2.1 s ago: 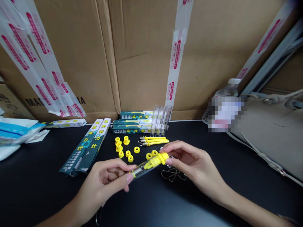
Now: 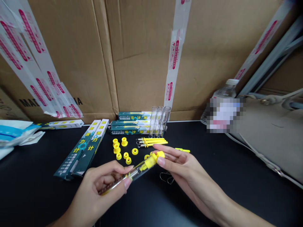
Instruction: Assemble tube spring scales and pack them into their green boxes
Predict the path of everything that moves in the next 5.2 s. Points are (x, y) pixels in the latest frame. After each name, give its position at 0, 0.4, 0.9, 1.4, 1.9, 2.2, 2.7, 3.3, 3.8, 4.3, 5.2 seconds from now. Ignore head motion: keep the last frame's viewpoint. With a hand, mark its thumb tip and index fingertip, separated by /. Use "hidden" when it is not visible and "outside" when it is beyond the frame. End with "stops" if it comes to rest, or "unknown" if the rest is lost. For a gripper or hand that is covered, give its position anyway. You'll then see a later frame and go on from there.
clear tube spring scale: (127, 178) (126, 178) (126, 178) (126, 178) (126, 180) (126, 180) (124, 171) (124, 172) (124, 173) (124, 176) (124, 181)
yellow screw cap: (161, 155) (160, 155) (159, 155) (159, 154) (161, 155) (182, 207) (182, 207) outside (156, 155) (156, 160) (150, 161)
left hand: (132, 181)/(128, 181) (130, 181)/(127, 181) (130, 181)/(127, 181) (129, 179)/(127, 179) (130, 182)/(128, 185) (129, 179)/(128, 180) (129, 171)/(126, 171) (128, 173)/(126, 169) (127, 173)/(130, 155) (128, 175)/(136, 157) (120, 166)/(132, 167)
right hand: (157, 158)/(153, 144) (157, 160)/(154, 147) (160, 155)/(154, 144) (157, 160)/(154, 144) (155, 162)/(153, 144) (155, 159)/(153, 144) (176, 168)/(170, 157) outside (158, 153)/(148, 146) (160, 164)/(147, 150) (152, 159)/(146, 152)

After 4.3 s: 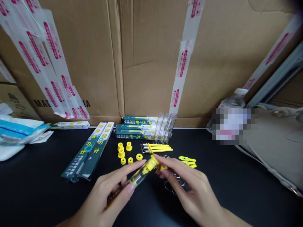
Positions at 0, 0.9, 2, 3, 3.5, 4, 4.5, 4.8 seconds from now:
yellow screw cap: (163, 168) (156, 168) (166, 163) (165, 166) (165, 163) (163, 160) stops
left hand: (135, 182)/(142, 163) (127, 172)/(137, 173) (134, 186)/(138, 177) (133, 186)/(139, 178) (133, 186)/(138, 178) (133, 186)/(138, 177) (133, 185)/(138, 180) (133, 185)/(138, 180)
right hand: (166, 173)/(155, 157) (158, 167)/(151, 158) (166, 163)/(160, 152) (164, 166)/(160, 160) (164, 167)/(159, 154) (163, 163)/(158, 152) (162, 165)/(159, 149) (161, 166)/(158, 150)

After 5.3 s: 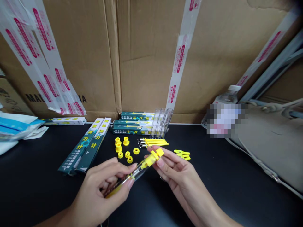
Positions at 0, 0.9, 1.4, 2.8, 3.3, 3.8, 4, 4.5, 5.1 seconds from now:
left hand: (129, 178)/(135, 173) (129, 178)/(135, 173) (130, 178)/(136, 172) (129, 178)/(136, 171) (129, 178)/(136, 172) (129, 180)/(134, 173) (129, 180)/(134, 171) (133, 184)/(131, 175) (133, 183)/(131, 175)
right hand: (157, 159)/(154, 145) (157, 159)/(158, 152) (157, 159)/(154, 151) (158, 159)/(158, 148) (156, 160)/(152, 144) (157, 162)/(156, 149) (157, 162)/(156, 156) (156, 162)/(155, 155) (156, 162)/(156, 157)

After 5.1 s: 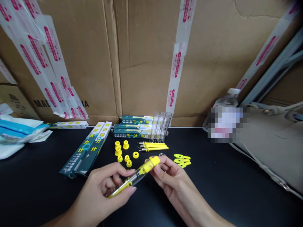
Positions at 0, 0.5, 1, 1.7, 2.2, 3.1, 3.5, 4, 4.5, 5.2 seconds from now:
left hand: (132, 186)/(130, 179) (131, 187)/(131, 179) (133, 188)/(133, 179) (132, 187)/(132, 180) (132, 187)/(130, 183) (132, 186)/(131, 184) (132, 187)/(132, 184) (132, 186)/(131, 185) stops
right hand: (153, 166)/(154, 161) (153, 166)/(151, 155) (154, 166)/(152, 155) (153, 167)/(150, 154) (153, 165)/(149, 156) (154, 164)/(155, 164) (155, 165)/(153, 158) (155, 164)/(152, 153) stops

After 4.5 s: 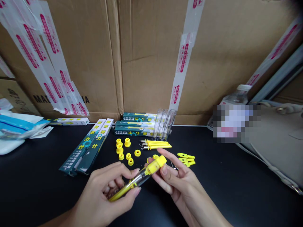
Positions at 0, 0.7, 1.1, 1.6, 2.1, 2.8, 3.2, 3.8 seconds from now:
left hand: (134, 186)/(133, 185) (135, 187)/(133, 186) (136, 187)/(134, 184) (140, 186)/(144, 176) (138, 191)/(145, 186) (140, 187)/(140, 174) (140, 189)/(141, 176) (139, 189)/(144, 179)
right hand: (159, 164)/(157, 154) (159, 165)/(156, 155) (159, 164)/(158, 154) (164, 159)/(158, 146) (162, 159)/(156, 152) (167, 151)/(158, 141) (161, 163)/(158, 153) (161, 165)/(157, 154)

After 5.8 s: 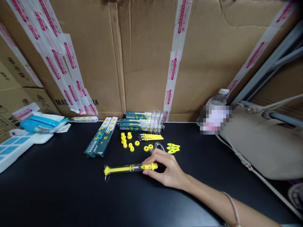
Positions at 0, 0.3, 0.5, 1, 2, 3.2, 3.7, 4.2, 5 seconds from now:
clear tube spring scale: (130, 168) (126, 167) (128, 169) (138, 169) (122, 140) (125, 166) (128, 168) (126, 171) (126, 170)
yellow screw cap: (155, 166) (151, 164) (153, 168) (154, 168) (137, 135) (144, 151) (148, 156) (147, 156) (145, 161)
metal wire loop handle: hidden hidden hidden hidden hidden (163, 145) (157, 146) (150, 152) (149, 164)
right hand: (144, 172)/(145, 167) (141, 171)/(140, 165) (142, 174)/(141, 167) (145, 174)/(142, 167) (158, 144)/(156, 141) (163, 138)/(166, 143) (159, 141)/(156, 136) (153, 151)/(147, 147) (150, 160)/(144, 160)

